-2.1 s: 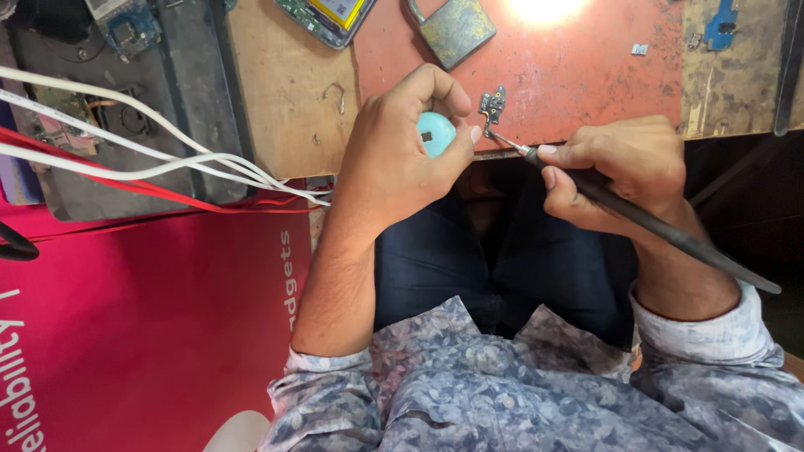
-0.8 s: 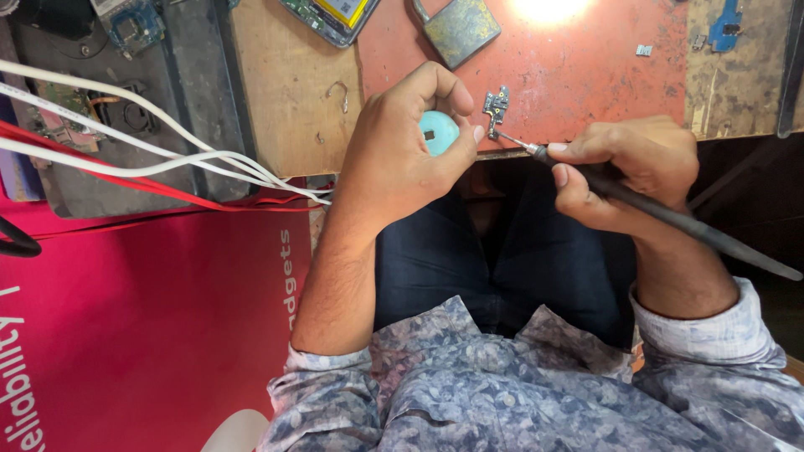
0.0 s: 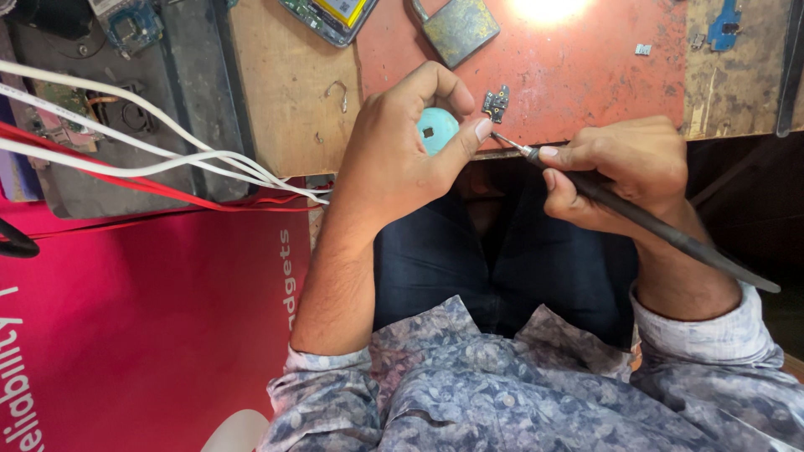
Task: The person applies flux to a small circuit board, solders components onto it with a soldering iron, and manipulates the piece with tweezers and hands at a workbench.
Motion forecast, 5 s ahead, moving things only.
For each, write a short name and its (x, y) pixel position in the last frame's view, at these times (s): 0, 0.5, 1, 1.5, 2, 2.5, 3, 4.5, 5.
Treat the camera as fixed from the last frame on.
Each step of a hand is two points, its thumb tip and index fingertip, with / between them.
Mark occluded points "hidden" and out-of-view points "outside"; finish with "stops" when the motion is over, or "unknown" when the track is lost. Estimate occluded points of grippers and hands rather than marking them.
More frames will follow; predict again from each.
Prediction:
black soldering iron: (634, 213) (658, 190) (660, 196) (655, 202) (660, 197) (660, 197) (651, 205) (669, 192) (660, 202)
turquoise spool of desoldering wick: (432, 131) (430, 130) (435, 126) (438, 126) (434, 123) (434, 126) (437, 123) (429, 113) (438, 121)
left hand: (488, 122)/(464, 107) (484, 124)/(468, 105) (485, 117)/(468, 100) (492, 112)/(470, 100) (497, 119)/(457, 117) (485, 121)/(454, 110) (490, 110)/(456, 103) (458, 100)/(450, 87) (480, 116)/(460, 102)
right hand: (547, 168)/(555, 153) (581, 154)/(588, 137) (586, 148)/(593, 136) (576, 153)/(583, 145) (585, 149)/(593, 136) (586, 150)/(589, 135) (574, 154)/(579, 144) (599, 138)/(604, 131) (579, 149)/(588, 136)

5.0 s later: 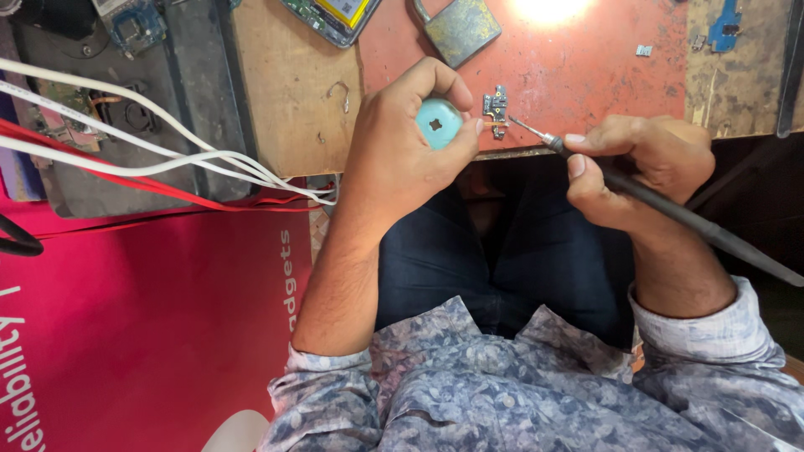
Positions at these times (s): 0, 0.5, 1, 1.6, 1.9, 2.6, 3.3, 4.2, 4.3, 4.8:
black soldering iron: (656, 201) (656, 201) (657, 201) (656, 200) (646, 201) (640, 202) (664, 187) (658, 187) (661, 182) outside
turquoise spool of desoldering wick: (437, 123) (438, 126) (429, 120) (432, 123) (433, 122) (433, 125) (424, 118) (377, 91) (325, 74) (267, 53)
left hand: (479, 118)/(459, 105) (482, 116)/(453, 109) (482, 118)/(451, 105) (483, 118)/(452, 108) (479, 113)/(451, 107) (480, 119)/(452, 110) (478, 115)/(445, 104) (425, 56)/(399, 67) (369, 45)/(348, 50) (328, 73)/(282, 10)
right hand: (576, 150)/(584, 137) (573, 150)/(581, 138) (579, 151)/(584, 138) (578, 150)/(585, 139) (565, 151)/(573, 137) (558, 152)/(565, 141) (598, 140)/(604, 134) (599, 139)/(607, 130) (611, 132)/(624, 126) outside

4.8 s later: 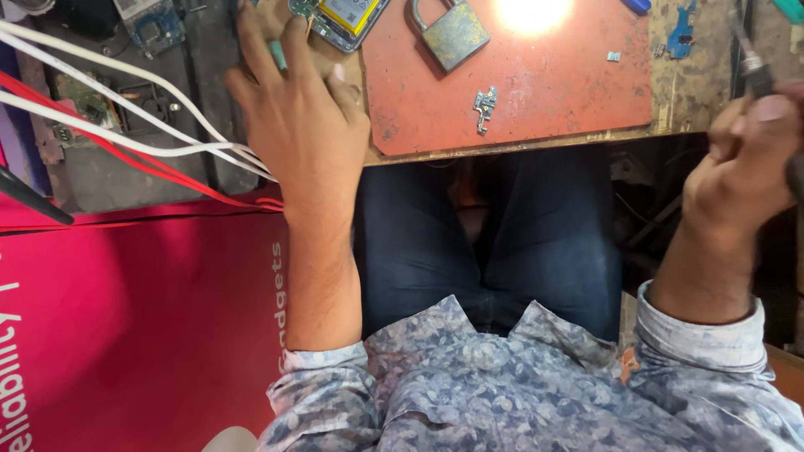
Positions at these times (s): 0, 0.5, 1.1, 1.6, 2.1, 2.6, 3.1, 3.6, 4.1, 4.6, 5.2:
black soldering iron: (769, 107) (731, 155) (685, 163) (670, 162) (663, 160) (628, 165) (616, 188) (617, 189) (614, 188) (612, 189) (606, 194)
turquoise spool of desoldering wick: (279, 55) (283, 60) (293, 64) hidden hidden hidden (443, 159) stops
left hand: (335, 75)/(296, 16) (480, 124)/(470, 102) (327, 79)/(285, 31) (319, 77)/(316, 73) (331, 63)/(319, 55) (468, 116)/(463, 111) (472, 131)/(468, 128) (476, 137)/(470, 133) stops
right hand: (780, 112)/(766, 107) (698, 105)/(714, 98) (637, 120)/(652, 116) (623, 117)/(625, 110) (618, 119)/(619, 111) (579, 129)/(580, 108) (551, 158)/(551, 138) (552, 160)/(549, 144) (546, 157)/(544, 142) (546, 157)/(545, 138) (535, 165)/(539, 148)

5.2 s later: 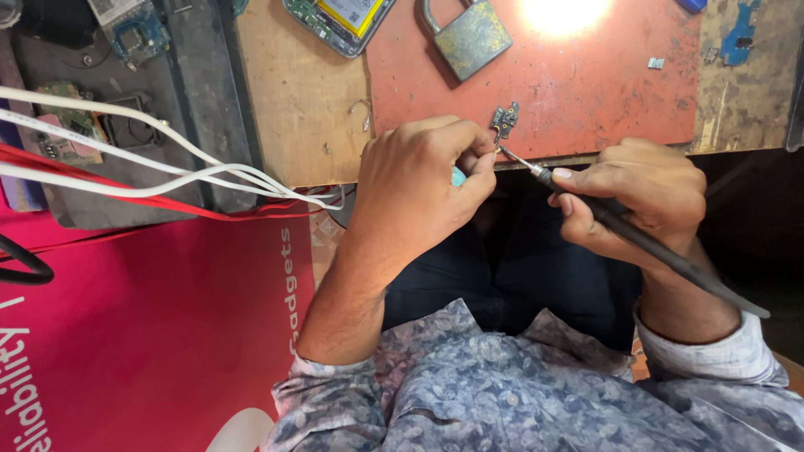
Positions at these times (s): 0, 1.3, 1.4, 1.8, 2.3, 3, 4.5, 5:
black soldering iron: (634, 234) (644, 230) (645, 232) (666, 219) (674, 216) (680, 183) hidden hidden
turquoise spool of desoldering wick: (455, 177) (449, 176) (450, 176) (440, 170) (281, 80) (309, 83) stops
left hand: (489, 160)/(480, 156) (489, 158)/(480, 157) (490, 157)/(481, 156) (485, 151)/(478, 149) (291, 34)/outside (524, 226)/(477, 200) (491, 270)/(475, 260) (455, 225)/(449, 208)
right hand: (555, 191)/(561, 174) (575, 187)/(571, 171) (567, 183)/(564, 166) (600, 183)/(597, 161) (621, 173)/(620, 148) (653, 141)/(650, 124) outside outside

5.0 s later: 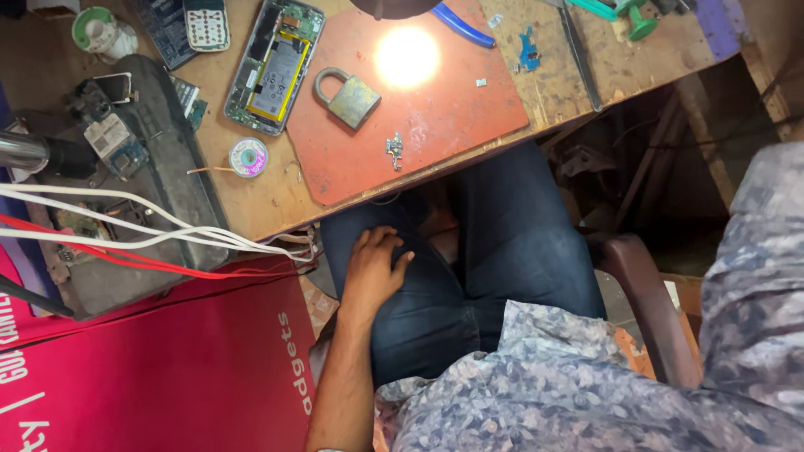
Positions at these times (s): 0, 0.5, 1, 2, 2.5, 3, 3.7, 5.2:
small blue circuit board: (528, 51) (528, 51) (528, 51) (538, 46) (543, 44) (489, 82) (407, 139) (412, 138)
left hand: (408, 255)/(399, 243) (408, 246)/(395, 247) (345, 153)/(330, 138) (355, 147)/(342, 129) (357, 150)/(343, 133) (356, 147)/(342, 132) (390, 158)/(378, 136) (393, 157)/(387, 143)

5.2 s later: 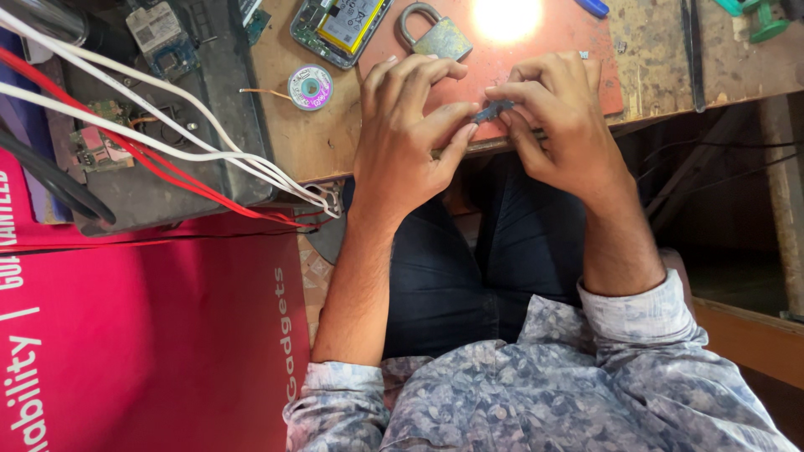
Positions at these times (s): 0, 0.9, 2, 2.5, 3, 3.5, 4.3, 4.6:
small blue circuit board: (492, 110) (499, 106) (492, 99) (495, 91) (484, 97) stops
flux paste syringe with green plunger: (760, 10) (760, 10) (746, 10) (718, 39) (587, 139) (563, 142) (554, 145) (553, 146)
left hand: (471, 127)/(469, 110) (472, 130)/(459, 111) (501, 121)/(477, 105) (494, 110)/(469, 92) (485, 112)/(468, 99) (477, 107)/(472, 91) stops
right hand: (509, 118)/(494, 94) (501, 117)/(522, 92) (734, 22)/outside (755, 57)/(745, 61) (632, 142)/(620, 136) (574, 156)/(598, 156) (571, 160)/(594, 161) (570, 160)/(592, 163)

